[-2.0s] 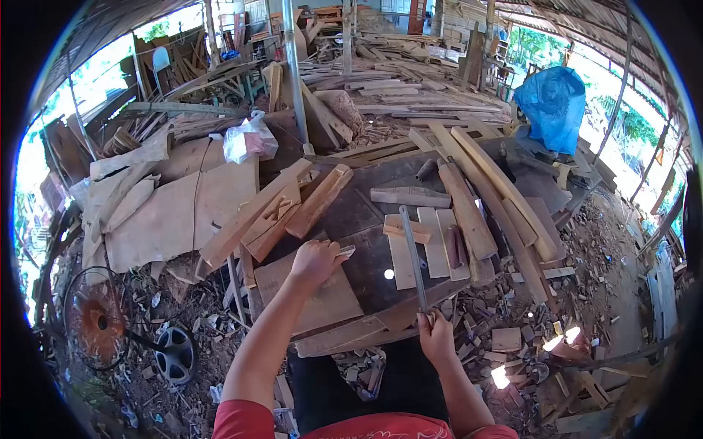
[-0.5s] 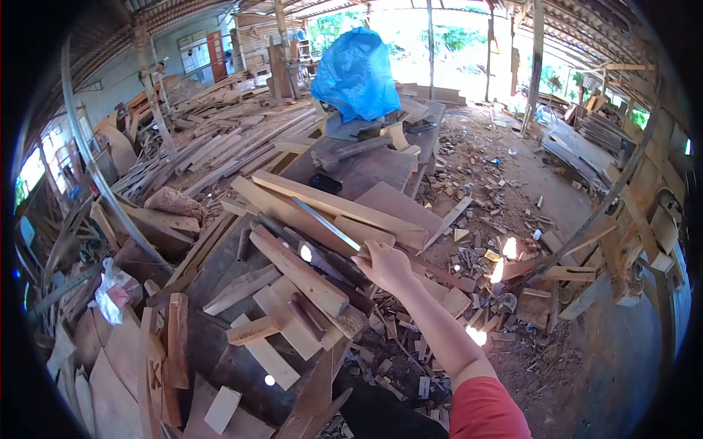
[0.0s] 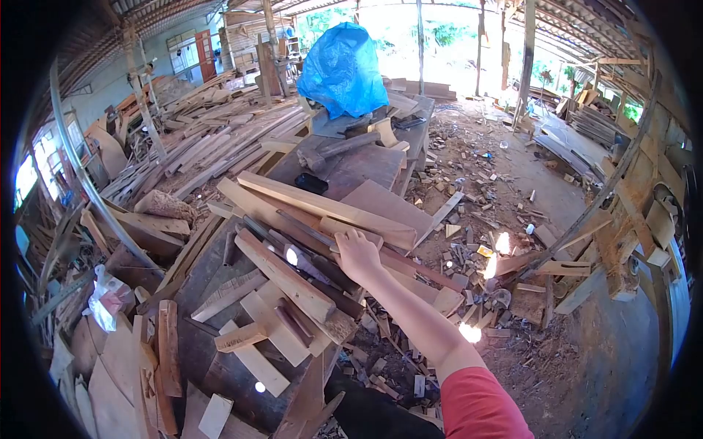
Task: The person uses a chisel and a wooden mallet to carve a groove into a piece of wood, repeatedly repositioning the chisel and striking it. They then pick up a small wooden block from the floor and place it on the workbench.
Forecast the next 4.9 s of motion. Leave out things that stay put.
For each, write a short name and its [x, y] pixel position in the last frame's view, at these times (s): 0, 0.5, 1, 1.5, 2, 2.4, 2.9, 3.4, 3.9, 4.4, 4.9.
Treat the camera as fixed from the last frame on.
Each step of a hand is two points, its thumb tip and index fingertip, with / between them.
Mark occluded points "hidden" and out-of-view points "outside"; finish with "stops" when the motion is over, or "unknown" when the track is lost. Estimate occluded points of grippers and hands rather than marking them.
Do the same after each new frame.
small pale flat wood block: [215, 416] [215, 416] [215, 416] [215, 416] [216, 414] [200, 380] [208, 362] stops
grooved wooden workpiece: [169, 348] [169, 348] [169, 348] [169, 348] [169, 348] [169, 348] [168, 345] [170, 337] [209, 413] [211, 422] [212, 423]
wooden club mallet: [288, 278] [288, 278] [271, 264] stops

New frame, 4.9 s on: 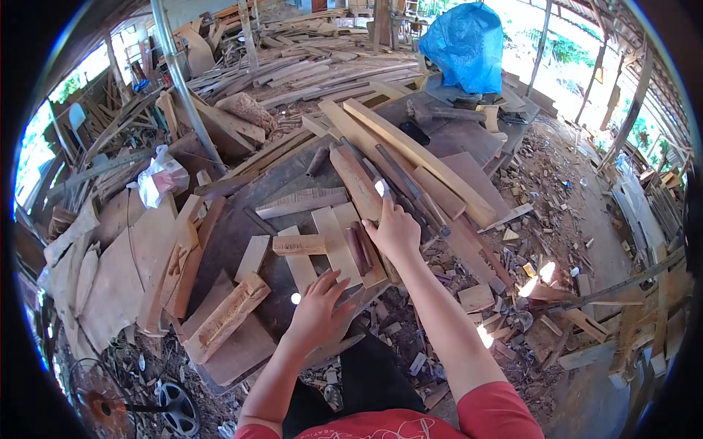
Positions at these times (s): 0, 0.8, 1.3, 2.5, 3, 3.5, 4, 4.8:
wood-handled chisel: [408, 185] [408, 185] [416, 191] [139, 332] [143, 294] [157, 280] [152, 295] [150, 297]
wooden club mallet: [359, 192] [361, 188] [356, 187] [358, 192] [361, 191] [125, 94] [74, 216] [58, 205]
left hand: [352, 308]/[349, 282] [424, 238]/[423, 225] [419, 164]/[412, 162] [91, 317]/[99, 316] [120, 294]/[113, 299] [131, 292]/[126, 294] [129, 305]/[125, 305] [128, 305]/[125, 305]
right hand: [369, 223]/[391, 205] [368, 223]/[388, 209] [367, 225]/[388, 206] [359, 224]/[391, 199] [375, 226]/[392, 196] [154, 218]/[173, 159] [107, 302]/[110, 249] [101, 310]/[91, 246]

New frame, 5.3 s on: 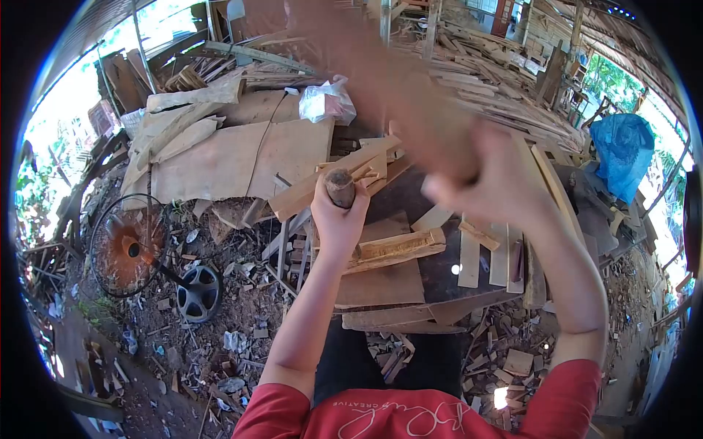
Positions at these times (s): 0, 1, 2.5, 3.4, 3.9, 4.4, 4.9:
wood-handled chisel: [342, 193] [336, 196] [333, 195] [298, 232] [339, 217] [349, 215] [351, 204]
wooden club mallet: [390, 88] [362, 157] [416, 149] [414, 214] stops
left hand: [360, 182]/[347, 178] [358, 183]/[344, 175] [351, 180]/[339, 181] [269, 201]/[266, 212] [343, 191]/[333, 191] [360, 192]/[350, 191] [370, 189]/[358, 189]
right hand: [443, 183]/[454, 137] [444, 223]/[448, 174] [437, 212]/[453, 183] [422, 251]/[446, 239] stops

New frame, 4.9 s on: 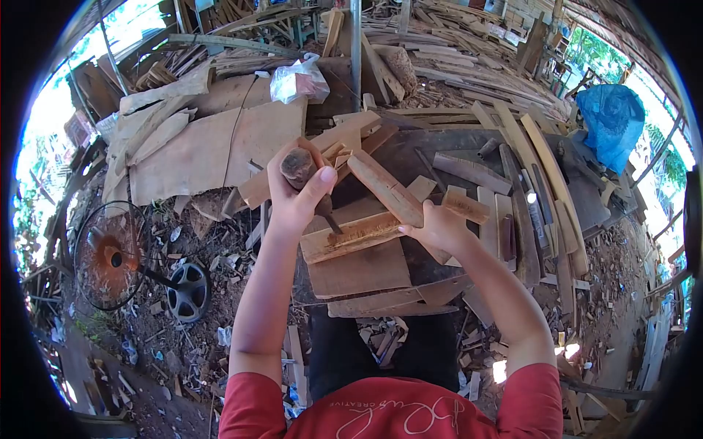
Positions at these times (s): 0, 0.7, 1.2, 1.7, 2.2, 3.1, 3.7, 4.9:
wood-handled chisel: [312, 189] [332, 170] [330, 162] [346, 171] [337, 166] [334, 166] [329, 169] [307, 165]
wooden club mallet: [393, 196] [396, 198] [397, 197] [358, 131] [365, 118] [423, 51] [360, 135] [486, 189]
left hand: [331, 170]/[320, 170] [366, 163]/[350, 164] [357, 156]/[344, 152] [371, 164]/[361, 159] [361, 162]/[354, 153] [356, 163]/[347, 156] [356, 165]/[346, 159] [328, 163]/[317, 164]
right hand: [404, 231]/[430, 217] [402, 231]/[429, 212] [407, 232]/[431, 206] [433, 182]/[441, 132] [437, 189]/[447, 134] [437, 149]/[445, 99] [435, 203]/[435, 148] [490, 214]/[477, 187]

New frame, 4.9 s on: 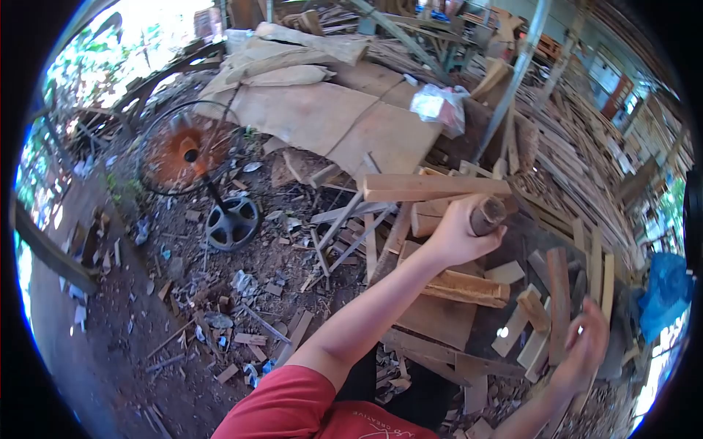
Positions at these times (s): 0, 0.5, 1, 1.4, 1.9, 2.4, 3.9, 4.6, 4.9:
grooved wooden workpiece: [456, 284] [456, 284] [456, 284] [456, 284] [456, 284] [441, 284] [451, 278] [452, 294] [452, 297]
wood-handled chisel: [483, 218] [487, 221] [491, 223] [490, 224] [486, 229] [469, 218] [497, 324] [541, 344] [553, 324]

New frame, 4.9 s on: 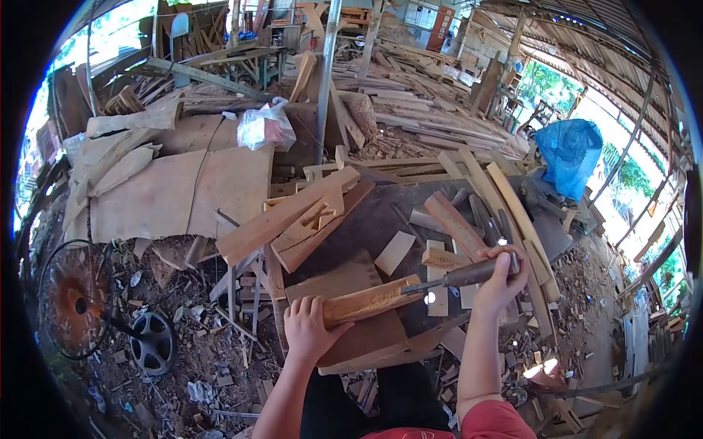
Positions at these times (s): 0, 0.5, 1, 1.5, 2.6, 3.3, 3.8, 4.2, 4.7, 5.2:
wood-handled chisel: [466, 275] [466, 262] [473, 266] [473, 275] [461, 275] [459, 293] [469, 274] [446, 262] [448, 263] [435, 253]
left hand: [350, 322]/[324, 303] [351, 320]/[324, 300] [352, 319]/[324, 301] [352, 321]/[324, 303] [346, 313]/[323, 315] [332, 299]/[312, 305] [357, 299]/[339, 277] [370, 309]/[356, 280] [370, 311]/[356, 281] [372, 317]/[356, 280]
right hand: [502, 251]/[506, 247] [505, 230]/[506, 222] [493, 234]/[497, 234] [493, 259]/[489, 253] [472, 240]/[476, 243] [477, 284]/[469, 273] [483, 260]/[476, 250] [442, 251]/[447, 243] [445, 246]/[450, 238] [428, 227]/[433, 226]

